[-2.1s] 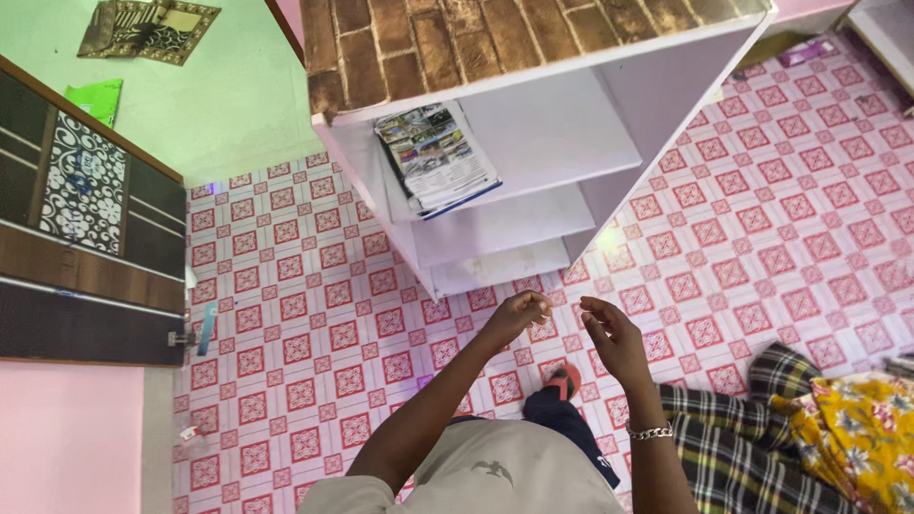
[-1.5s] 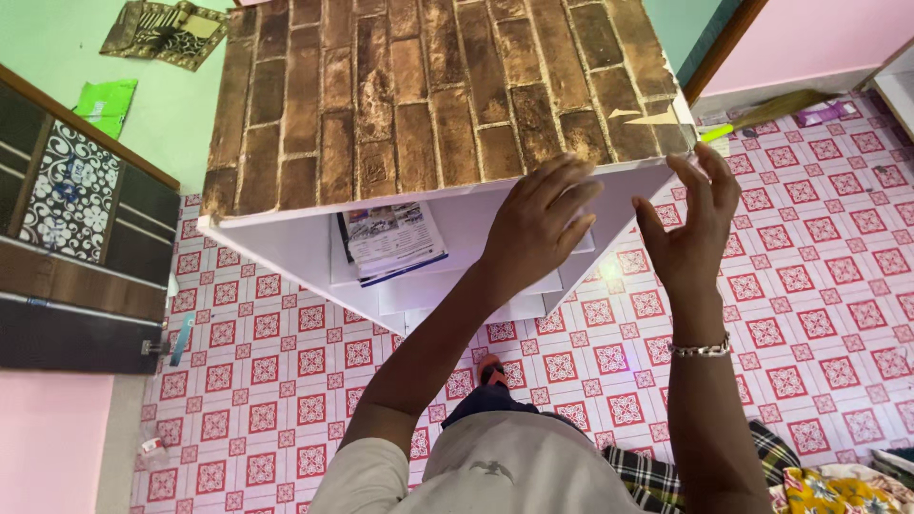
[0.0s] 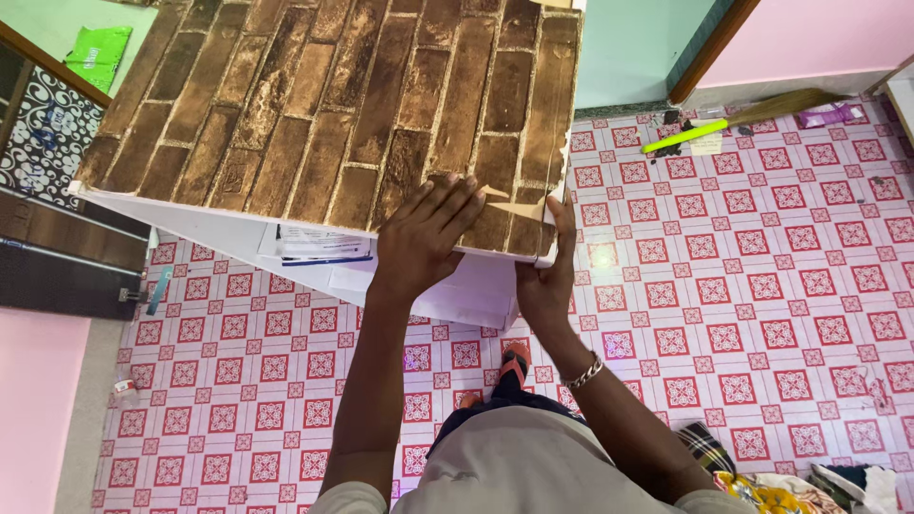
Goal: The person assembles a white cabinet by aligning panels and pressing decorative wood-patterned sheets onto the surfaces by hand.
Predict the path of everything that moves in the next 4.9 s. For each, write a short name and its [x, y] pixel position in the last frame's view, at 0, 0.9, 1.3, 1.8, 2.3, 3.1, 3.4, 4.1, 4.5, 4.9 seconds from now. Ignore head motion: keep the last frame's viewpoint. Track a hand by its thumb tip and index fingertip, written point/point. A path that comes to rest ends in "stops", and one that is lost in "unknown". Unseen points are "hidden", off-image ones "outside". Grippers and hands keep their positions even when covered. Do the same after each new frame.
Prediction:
white shelf cabinet with brick-patterned covering: [350, 143] [376, 130] [392, 143] [421, 163] [442, 157] [550, 119] [557, 124] [563, 103] [633, 66] [665, 45]
left hand: [463, 245]/[480, 193] [569, 245]/[508, 190] [586, 174]/[513, 177] [555, 163]/[516, 174] [558, 174]/[523, 178] [557, 163]/[546, 155] [583, 173]/[527, 145] [614, 194]/[533, 153] [768, 123]/[685, 111] [839, 78]/[777, 70]
right hand: [513, 247]/[551, 205] [547, 114]/[542, 83] [548, 48]/[541, 2] [524, 18]/outside [565, 19]/outside [739, 79]/[764, 36] [749, 69]/[762, 39] [784, 48]/[762, 70] outside outside

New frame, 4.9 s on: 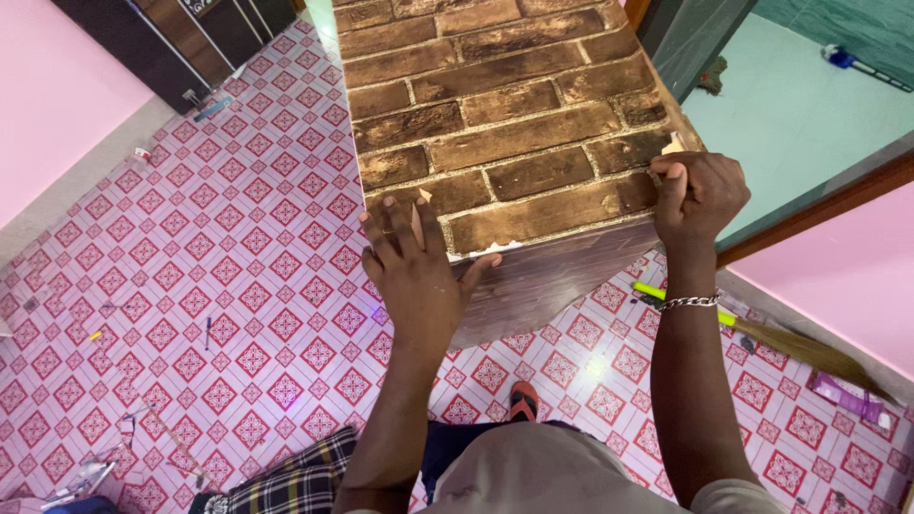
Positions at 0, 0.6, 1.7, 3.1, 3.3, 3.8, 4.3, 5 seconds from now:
white shelf cabinet with brick-patterned covering: [503, 150] [502, 162] [586, 228] [819, 279] [886, 298] [913, 358] [863, 368] outside
left hand: [498, 258]/[417, 200] [466, 212]/[407, 186] [470, 216]/[458, 181] [759, 441]/[680, 339] [861, 480]/[783, 380] [865, 480]/[782, 397] [819, 438]/[760, 396] [777, 454]/[766, 418]
right hand: [679, 157]/[658, 172] [639, 132]/[683, 115] [699, 302]/[759, 312] outside outside outside outside outside

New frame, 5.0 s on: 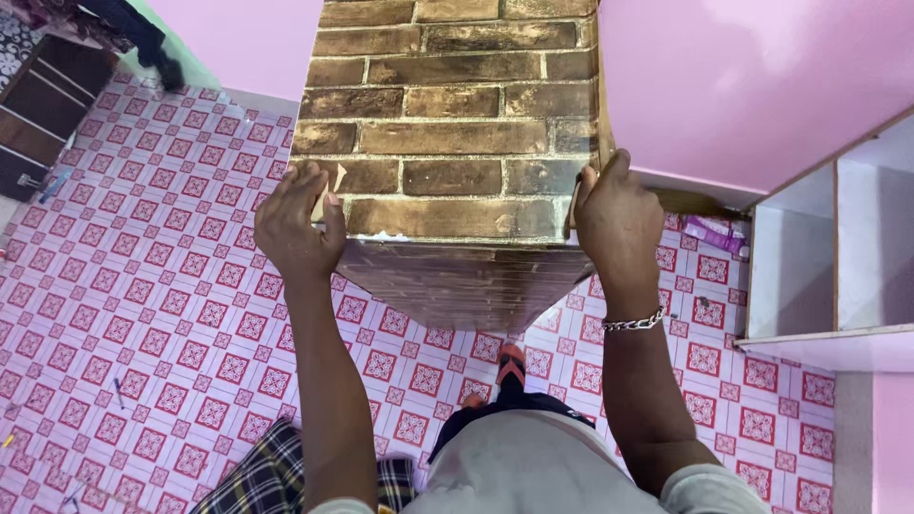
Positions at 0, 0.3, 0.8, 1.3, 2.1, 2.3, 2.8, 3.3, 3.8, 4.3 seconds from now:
white shelf cabinet with brick-patterned covering: [457, 150] [464, 154] [464, 178] [576, 174] [703, 180] [703, 179] [729, 180] [701, 203] [711, 274] [742, 305]
left hand: [328, 190]/[324, 172] [331, 176]/[329, 163] [343, 184]/[310, 148] [478, 235]/[426, 204] [615, 280]/[562, 262] [613, 279]/[562, 261] [692, 270]/[633, 247] [662, 268]/[624, 252] [612, 334]/[569, 309] [601, 304]/[584, 286]
right hand: [590, 160]/[624, 156] [568, 190]/[619, 159] [583, 202]/[578, 199] [757, 176]/[736, 178] [900, 142]/[857, 155] [895, 144]/[855, 158] [893, 120]/[897, 92] [846, 107]/[843, 109] [863, 228]/[864, 223] outside

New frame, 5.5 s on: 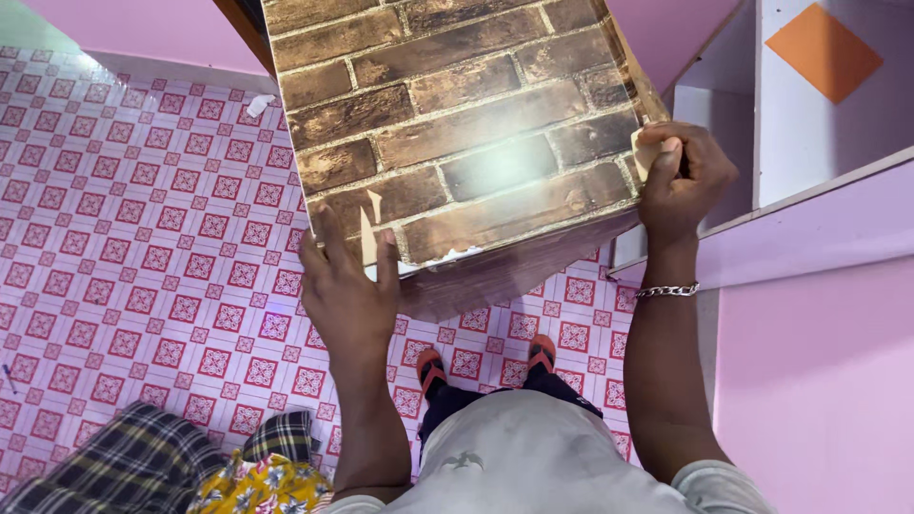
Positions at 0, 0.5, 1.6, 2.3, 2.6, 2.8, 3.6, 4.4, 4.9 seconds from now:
white shelf cabinet with brick-patterned covering: [464, 143] [532, 162] [556, 189] [587, 205] [600, 206] [602, 204] [733, 253] [727, 281] [692, 309]
left hand: [388, 237]/[321, 207] [453, 250]/[389, 231] [486, 221]/[445, 192] [494, 221]/[469, 185] [442, 213]/[430, 193] [421, 218]/[408, 193] [576, 318]/[550, 281] [646, 314]/[622, 296] [581, 325]/[571, 306]
right hand: [674, 138]/[652, 138] [708, 115]/[716, 83] [723, 150]/[730, 149] [762, 251]/[779, 245] [759, 280]/[762, 265] [765, 288]/[756, 281] outside [913, 242]/[912, 229] [874, 288]/[876, 273]

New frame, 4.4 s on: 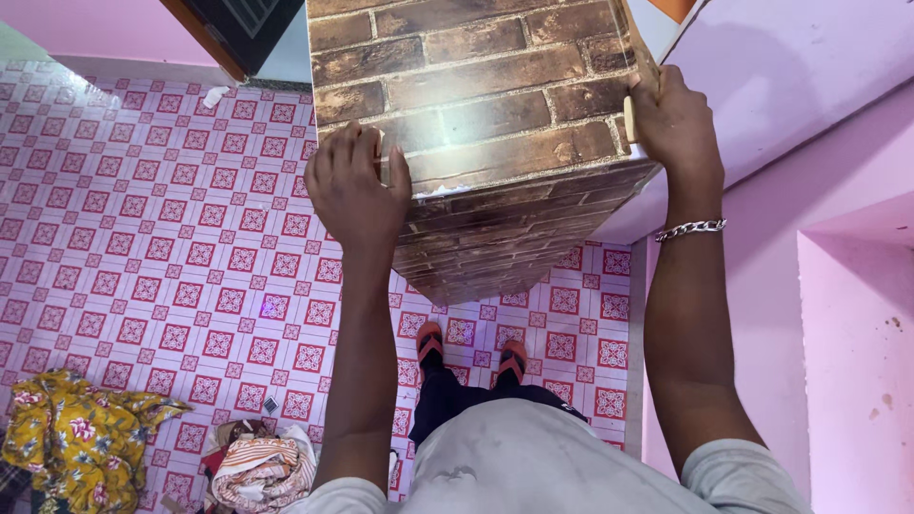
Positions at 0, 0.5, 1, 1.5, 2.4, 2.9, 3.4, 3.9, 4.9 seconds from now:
white shelf cabinet with brick-patterned covering: [478, 128] [441, 150] [430, 182] [426, 160] [588, 207] [612, 234] [583, 226] [561, 173] [549, 121]
left hand: [393, 153]/[372, 139] [320, 155]/[320, 145] [277, 183]/[299, 174] [275, 204]/[254, 156] [496, 388]/[442, 306] [566, 455]/[509, 362] [508, 429]/[504, 355] [504, 351]/[529, 339] [480, 170]/[519, 169]
right hand: [637, 80]/[654, 78] [606, 124]/[620, 118] [586, 256]/[611, 245] [557, 263]/[566, 252] [874, 293]/[826, 279] outside/[913, 271] [623, 413]/[680, 375] [536, 385]/[552, 381] [559, 367]/[585, 389]

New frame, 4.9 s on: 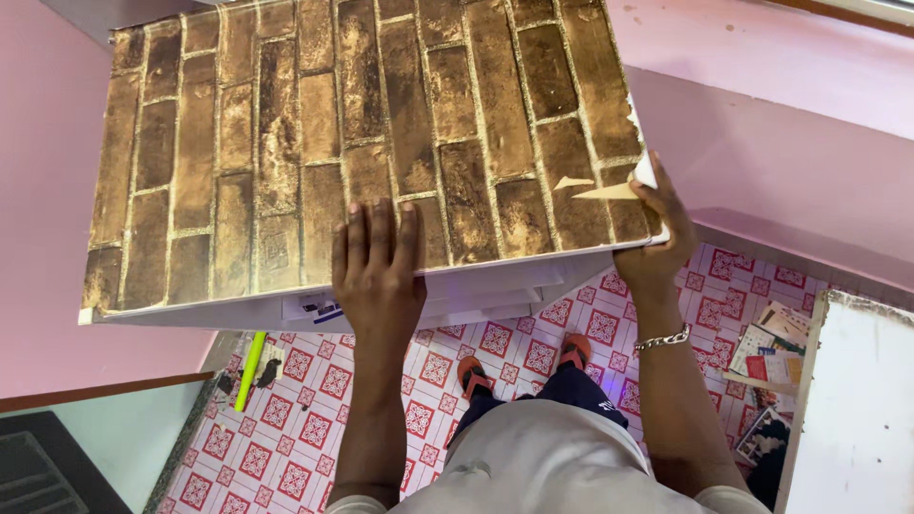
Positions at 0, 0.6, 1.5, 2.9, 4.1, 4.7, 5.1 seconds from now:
white shelf cabinet with brick-patterned covering: [371, 164] [328, 177] [334, 184] [284, 197] [151, 165] [88, 124] [126, 123]
left hand: [397, 246]/[412, 203] [405, 241]/[412, 212] [414, 242]/[414, 216] [279, 312]/[285, 298] [80, 300]/[65, 238] [60, 221]/[70, 196] [88, 141]/[107, 134]
right hand: [607, 209]/[634, 187] [625, 188]/[642, 180] [632, 204]/[647, 181] [611, 246]/[606, 217] [101, 266]/[116, 219] [18, 241]/[32, 173] [46, 228]/[77, 176]

